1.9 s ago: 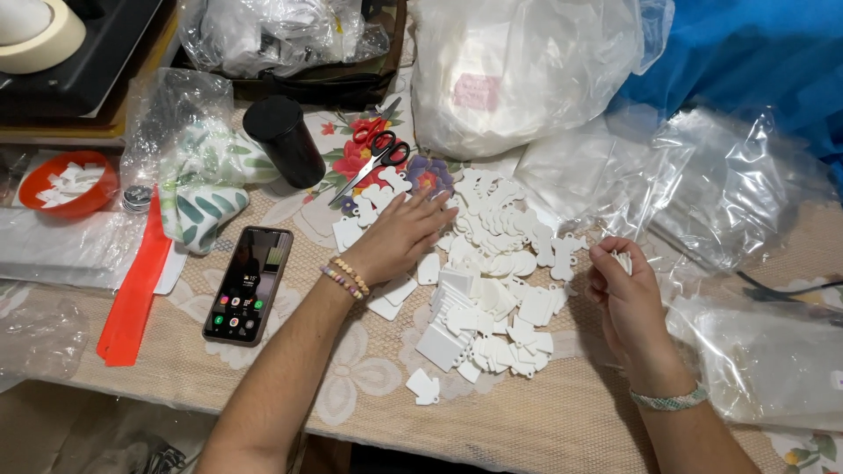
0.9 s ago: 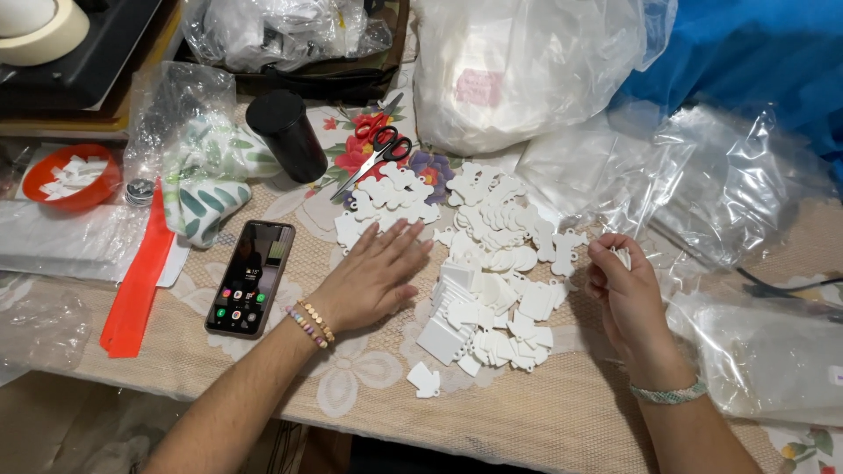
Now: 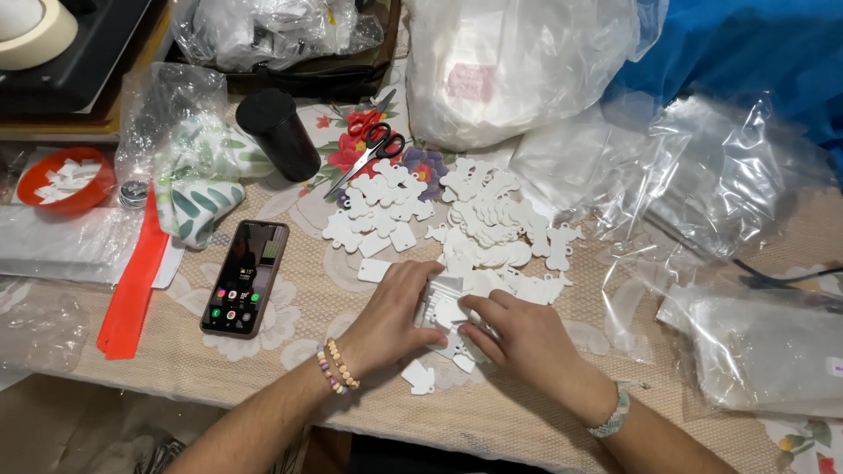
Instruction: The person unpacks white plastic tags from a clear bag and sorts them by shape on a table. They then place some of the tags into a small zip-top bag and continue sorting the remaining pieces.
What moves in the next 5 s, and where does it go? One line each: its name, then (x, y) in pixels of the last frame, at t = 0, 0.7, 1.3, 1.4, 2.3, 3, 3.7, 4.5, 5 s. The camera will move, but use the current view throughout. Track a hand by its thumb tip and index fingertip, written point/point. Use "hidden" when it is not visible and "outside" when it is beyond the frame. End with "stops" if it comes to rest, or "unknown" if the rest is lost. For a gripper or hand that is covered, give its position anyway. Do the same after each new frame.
handful of white T-shirt-shaped tags: (576, 264) (522, 282) (557, 291) (557, 290) hidden hidden hidden hidden (583, 283)
stack of white rectangular tags: (443, 305) (441, 310) (425, 281) (424, 275) (383, 236) stops
left hand: (449, 344)/(442, 273) (443, 342)/(433, 290) (419, 290)/(424, 258) (414, 277)/(430, 250) (420, 248)/(378, 191) (413, 234)/(391, 195) (478, 317)/(471, 310) (453, 316)/(458, 270) (423, 250)/(425, 242)
right hand: (462, 329)/(464, 305) (530, 270)/(512, 291) (564, 253)/(546, 269) (563, 256)/(545, 269) (490, 310)/(491, 301) (410, 381)/(418, 384) (530, 328)/(516, 318) (515, 323)/(518, 314) (555, 292)/(540, 279)

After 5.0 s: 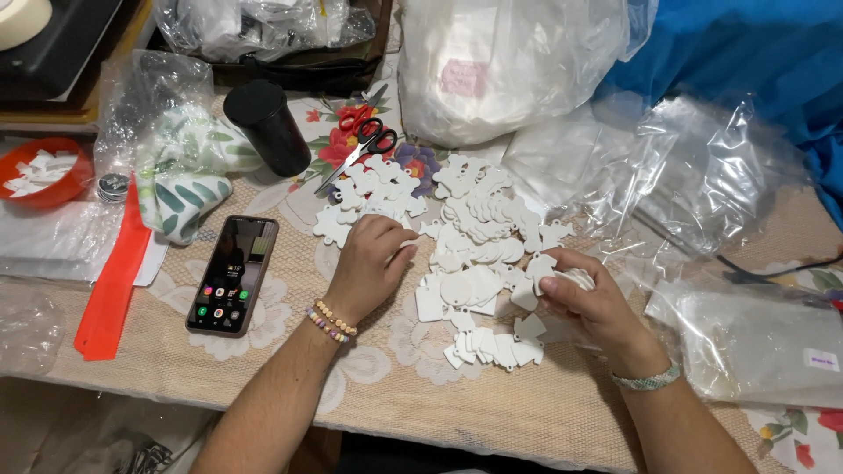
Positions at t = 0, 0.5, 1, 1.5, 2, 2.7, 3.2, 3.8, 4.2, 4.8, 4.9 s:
handful of white T-shirt-shaped tags: (574, 279) (581, 270) (576, 269) (589, 276) (580, 277) (569, 282) (561, 286) (553, 283) stops
fanned batch of white T-shirt-shaped tags: (493, 349) (493, 349) (493, 349) (493, 349) (493, 349) (493, 349) (493, 349) (489, 319) (479, 301) (504, 280) (506, 278)
left hand: (416, 247)/(417, 239) (437, 330)/(441, 266) (398, 241)/(398, 225) (424, 245)/(427, 237) (457, 294)/(462, 242) (469, 313)/(477, 263) (469, 338)/(478, 321) (465, 325)/(462, 291) (452, 276)/(458, 253) (489, 274)/(497, 262) (483, 275)/(489, 263)
right hand: (547, 288)/(532, 276) (584, 242)/(567, 228) (587, 225)/(557, 238) (590, 227)/(572, 245) (574, 237)/(563, 237) (549, 252)/(548, 251) (517, 292)/(518, 279) (494, 331)/(500, 313) (506, 280)/(509, 280) (509, 271)/(509, 269) (513, 265)/(514, 267)

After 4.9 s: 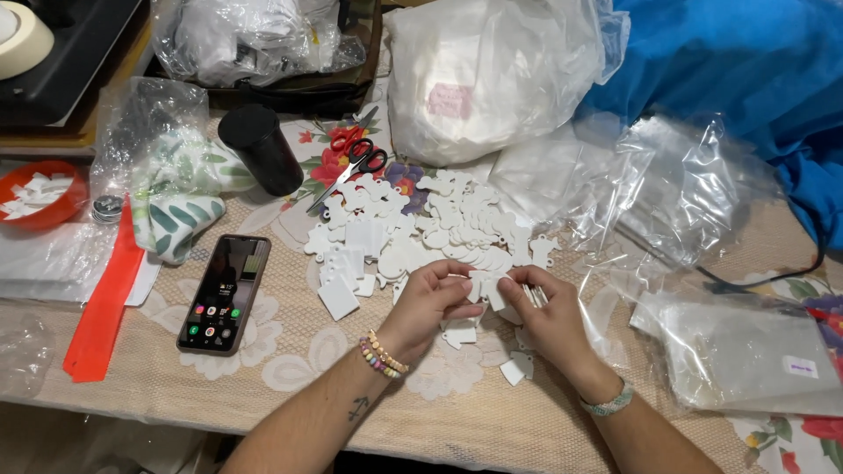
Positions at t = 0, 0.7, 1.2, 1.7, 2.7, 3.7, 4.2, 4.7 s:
handful of white T-shirt-shaped tags: (532, 295) (523, 300) (530, 299) (532, 288) (487, 283) hidden hidden hidden
fanned batch of white T-shirt-shaped tags: (489, 291) (477, 284) (478, 290) (477, 275) (456, 277) (401, 263) (421, 271) (445, 292)
left hand: (470, 289)/(475, 277) (472, 283)/(477, 271) (479, 286)/(483, 283) (463, 286)/(471, 266) (445, 259)/(460, 252) (386, 228)/(418, 247) (400, 240)/(440, 260) (432, 254)/(472, 275)
right hand: (498, 278)/(500, 281) (493, 292)/(489, 271) (497, 288)/(492, 273) (501, 274)/(494, 274) (466, 263)/(466, 257) (455, 344)/(451, 315) (460, 329)/(458, 316) (452, 289)/(457, 283)

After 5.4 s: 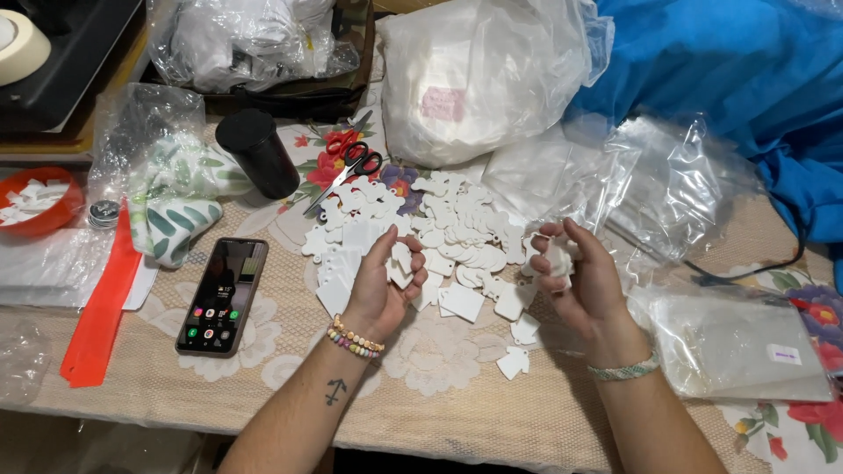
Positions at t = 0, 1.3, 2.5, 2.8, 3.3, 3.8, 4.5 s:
handful of white T-shirt-shaped tags: (556, 259) (532, 356) (516, 286) (509, 288) (550, 282) (588, 276) (581, 281)
fanned batch of white T-shirt-shaped tags: (399, 266) (447, 314) (446, 304) (464, 297) hidden hidden hidden
left hand: (393, 226)/(415, 247) (462, 272)/(469, 310) (446, 264)/(470, 285) (454, 267)/(469, 269) (532, 273)/(496, 230) (493, 261)/(491, 243) (468, 277)/(465, 235)
right hand: (569, 221)/(545, 231) (505, 366)/(514, 368) (526, 267)/(494, 255) (523, 257)/(507, 263) (503, 251)/(492, 255) (596, 239)/(587, 249) (583, 241)/(578, 247)

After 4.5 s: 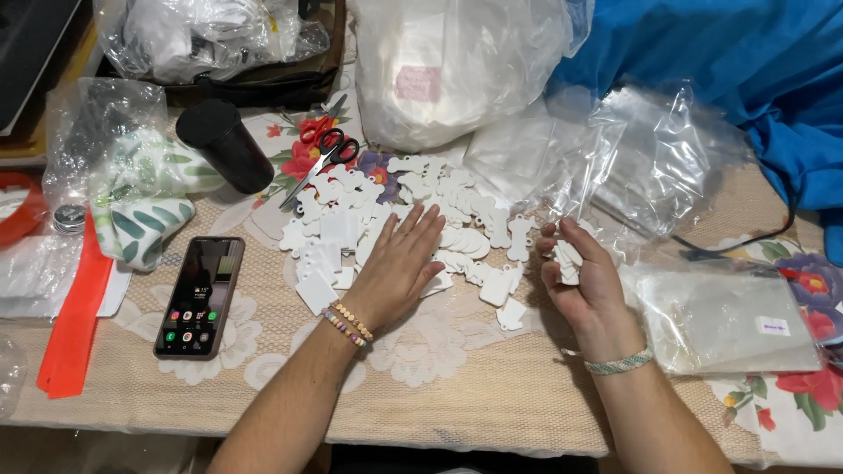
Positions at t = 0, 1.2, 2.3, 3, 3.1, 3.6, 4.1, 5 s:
handful of white T-shirt-shaped tags: (566, 262) (567, 259) (572, 261) (665, 246) (661, 245) (489, 289) hidden hidden
small clear zip-top bag: hidden hidden hidden (593, 291) (588, 289) (581, 275) stops
left hand: (448, 264)/(446, 221) (501, 382)/(522, 327) (443, 261)/(436, 215) (560, 344)/(554, 327) (561, 347)/(535, 345) (428, 269)/(478, 268) (416, 251)/(456, 255) (395, 235)/(423, 233)
right hand: (567, 221)/(562, 227) (557, 224)/(562, 224) (568, 225)/(573, 224) (679, 201)/(683, 207) (673, 202)/(675, 207) (460, 285)/(467, 277) (423, 294)/(420, 282) (388, 273)/(403, 236)

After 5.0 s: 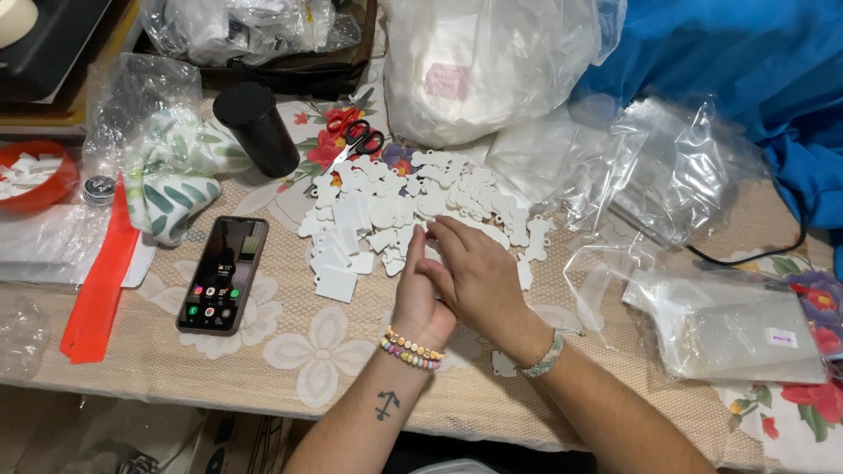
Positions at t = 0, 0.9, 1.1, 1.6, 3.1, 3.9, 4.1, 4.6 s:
handful of white T-shirt-shaped tags: hidden (344, 208) (339, 210) (364, 225) (424, 257) (438, 268) (445, 276) (442, 279)
single white T-shirt-shaped tag: (503, 363) (503, 363) (503, 363) hidden (479, 371) (469, 313) (467, 301) (461, 267)
left hand: (420, 226)/(446, 226) (327, 179)/(341, 178) (323, 182)/(338, 180) (352, 190)/(375, 190) (424, 220)/(434, 231) (444, 232)/(450, 243) (453, 242)/(458, 253) (442, 236)/(466, 255)
right hand: (415, 261)/(430, 227) (443, 302)/(457, 243) (441, 300)/(454, 251) (469, 361)/(467, 322) (480, 369)/(472, 361) (461, 337)/(464, 324) (462, 306)/(470, 286) (473, 274)/(470, 264)

